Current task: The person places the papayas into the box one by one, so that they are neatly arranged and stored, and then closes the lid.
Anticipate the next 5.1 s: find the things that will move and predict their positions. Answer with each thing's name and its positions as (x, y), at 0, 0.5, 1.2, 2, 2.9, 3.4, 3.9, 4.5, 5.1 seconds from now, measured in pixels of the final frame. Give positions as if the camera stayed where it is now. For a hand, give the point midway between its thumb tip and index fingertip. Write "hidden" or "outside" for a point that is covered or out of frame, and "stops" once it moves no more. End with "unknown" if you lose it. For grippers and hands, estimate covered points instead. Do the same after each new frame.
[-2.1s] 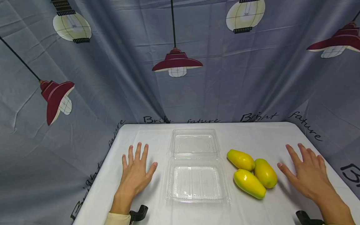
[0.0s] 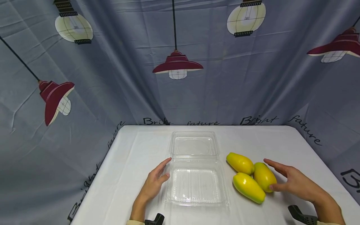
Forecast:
yellow papaya: (265, 177) (265, 177) (272, 171) (254, 169) (225, 162) (205, 163) (193, 166) (183, 174) (179, 179)
right hand: (269, 174) (269, 175) (277, 168) (259, 167) (230, 160) (210, 161) (197, 165) (187, 173) (182, 178)

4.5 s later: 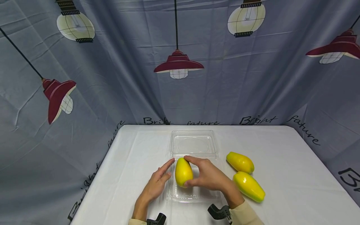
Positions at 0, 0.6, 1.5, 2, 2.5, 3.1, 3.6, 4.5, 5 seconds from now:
right hand: (187, 171) (183, 177) (193, 174) (208, 172) (231, 173) (253, 179) (261, 185) (258, 189) (258, 188)

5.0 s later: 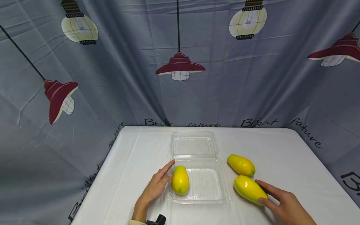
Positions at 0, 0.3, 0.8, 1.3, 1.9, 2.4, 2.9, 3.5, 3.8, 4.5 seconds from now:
yellow papaya: (250, 190) (250, 186) (236, 176) (220, 174) (209, 180) (204, 187) (203, 188) (205, 187) stops
right hand: (259, 191) (260, 188) (247, 178) (229, 175) (217, 179) (211, 185) (211, 186) (213, 186) (219, 179) (249, 170)

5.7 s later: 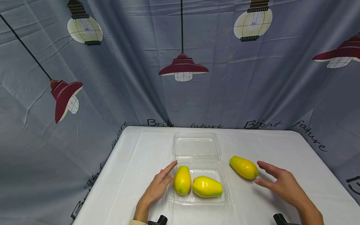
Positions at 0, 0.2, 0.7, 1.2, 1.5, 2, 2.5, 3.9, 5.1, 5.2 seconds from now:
yellow papaya: (244, 167) (244, 167) (243, 167) (245, 169) (247, 168) (244, 167) (235, 168) (206, 173) stops
right hand: (259, 172) (256, 172) (254, 170) (256, 171) (259, 171) (257, 168) (247, 169) (216, 172) (221, 167) (224, 164)

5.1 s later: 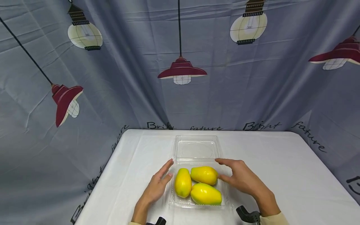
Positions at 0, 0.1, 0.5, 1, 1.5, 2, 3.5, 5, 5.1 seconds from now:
clear plastic box with hinged lid: (198, 172) (198, 172) (198, 172) (198, 172) (198, 168) (199, 167) (202, 179) stops
left hand: (175, 166) (173, 164) (172, 153) (178, 157) (179, 155) (179, 158) (173, 164) (178, 198) (178, 200)
right hand: (220, 169) (223, 166) (227, 156) (224, 159) (225, 159) (225, 161) (238, 168) (235, 206) (235, 206)

